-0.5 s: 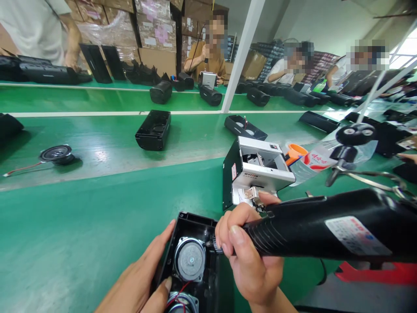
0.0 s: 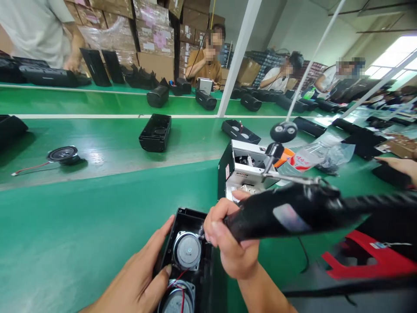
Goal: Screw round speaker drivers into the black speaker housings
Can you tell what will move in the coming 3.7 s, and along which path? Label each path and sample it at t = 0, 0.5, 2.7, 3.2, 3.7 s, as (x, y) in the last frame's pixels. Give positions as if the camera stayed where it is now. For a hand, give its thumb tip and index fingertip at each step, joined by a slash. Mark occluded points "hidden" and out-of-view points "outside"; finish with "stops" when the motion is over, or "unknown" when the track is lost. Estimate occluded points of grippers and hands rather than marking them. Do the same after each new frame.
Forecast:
black electric screwdriver: (277, 213) (277, 244) (375, 172) (332, 190) hidden
black speaker housing with two drivers: (186, 265) (186, 269) (187, 245) (186, 255) (186, 259)
left hand: (166, 259)/(174, 218) (168, 260)/(175, 219) (169, 239)/(172, 206) (171, 237)/(175, 204) (172, 239)/(176, 203)
right hand: (214, 223)/(230, 196) (196, 240)/(205, 234) (285, 173)/(318, 152) (273, 196)/(293, 172) unknown

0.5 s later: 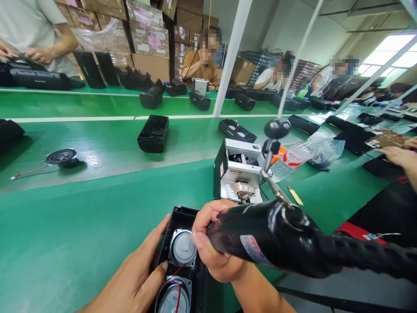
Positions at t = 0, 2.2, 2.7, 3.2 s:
black electric screwdriver: (264, 235) (348, 163) (310, 181) hidden
black speaker housing with two drivers: (181, 265) (182, 242) (181, 251) (181, 255)
left hand: (163, 257)/(169, 217) (164, 237)/(167, 205) (166, 235)/(170, 203) (167, 237)/(171, 202)
right hand: (188, 235)/(197, 229) (271, 168)/(300, 147) (260, 190)/(277, 166) unknown

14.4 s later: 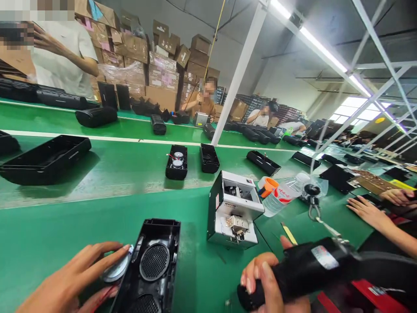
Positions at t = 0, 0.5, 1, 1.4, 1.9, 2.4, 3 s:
black electric screwdriver: (303, 271) (311, 206) (279, 244) (239, 217) (215, 199) (213, 194) (218, 196)
small round speaker driver: (117, 264) (116, 246) (115, 226) (155, 270) (159, 261) stops
right hand: (268, 255)/(286, 234) (257, 202)/(283, 191) (249, 230)/(270, 200) (223, 203)/(251, 176) (185, 199)/(207, 182) (182, 204)/(199, 181) (171, 218)/(175, 207)

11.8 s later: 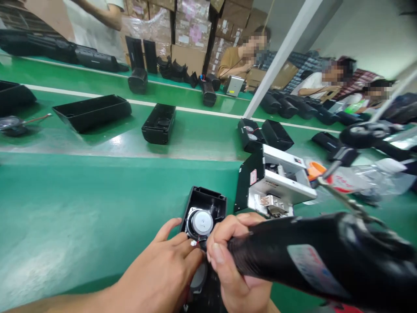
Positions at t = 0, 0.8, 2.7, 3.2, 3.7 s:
black electric screwdriver: hidden (390, 191) hidden outside outside
black speaker housing: (201, 248) (201, 248) (217, 233) (184, 229) hidden
large round speaker driver: (197, 274) (201, 249) (202, 250) (185, 243) hidden
left hand: (184, 284)/(199, 272) (186, 258)/(202, 255) (225, 235)/(232, 227) (190, 202)/(187, 211) unknown

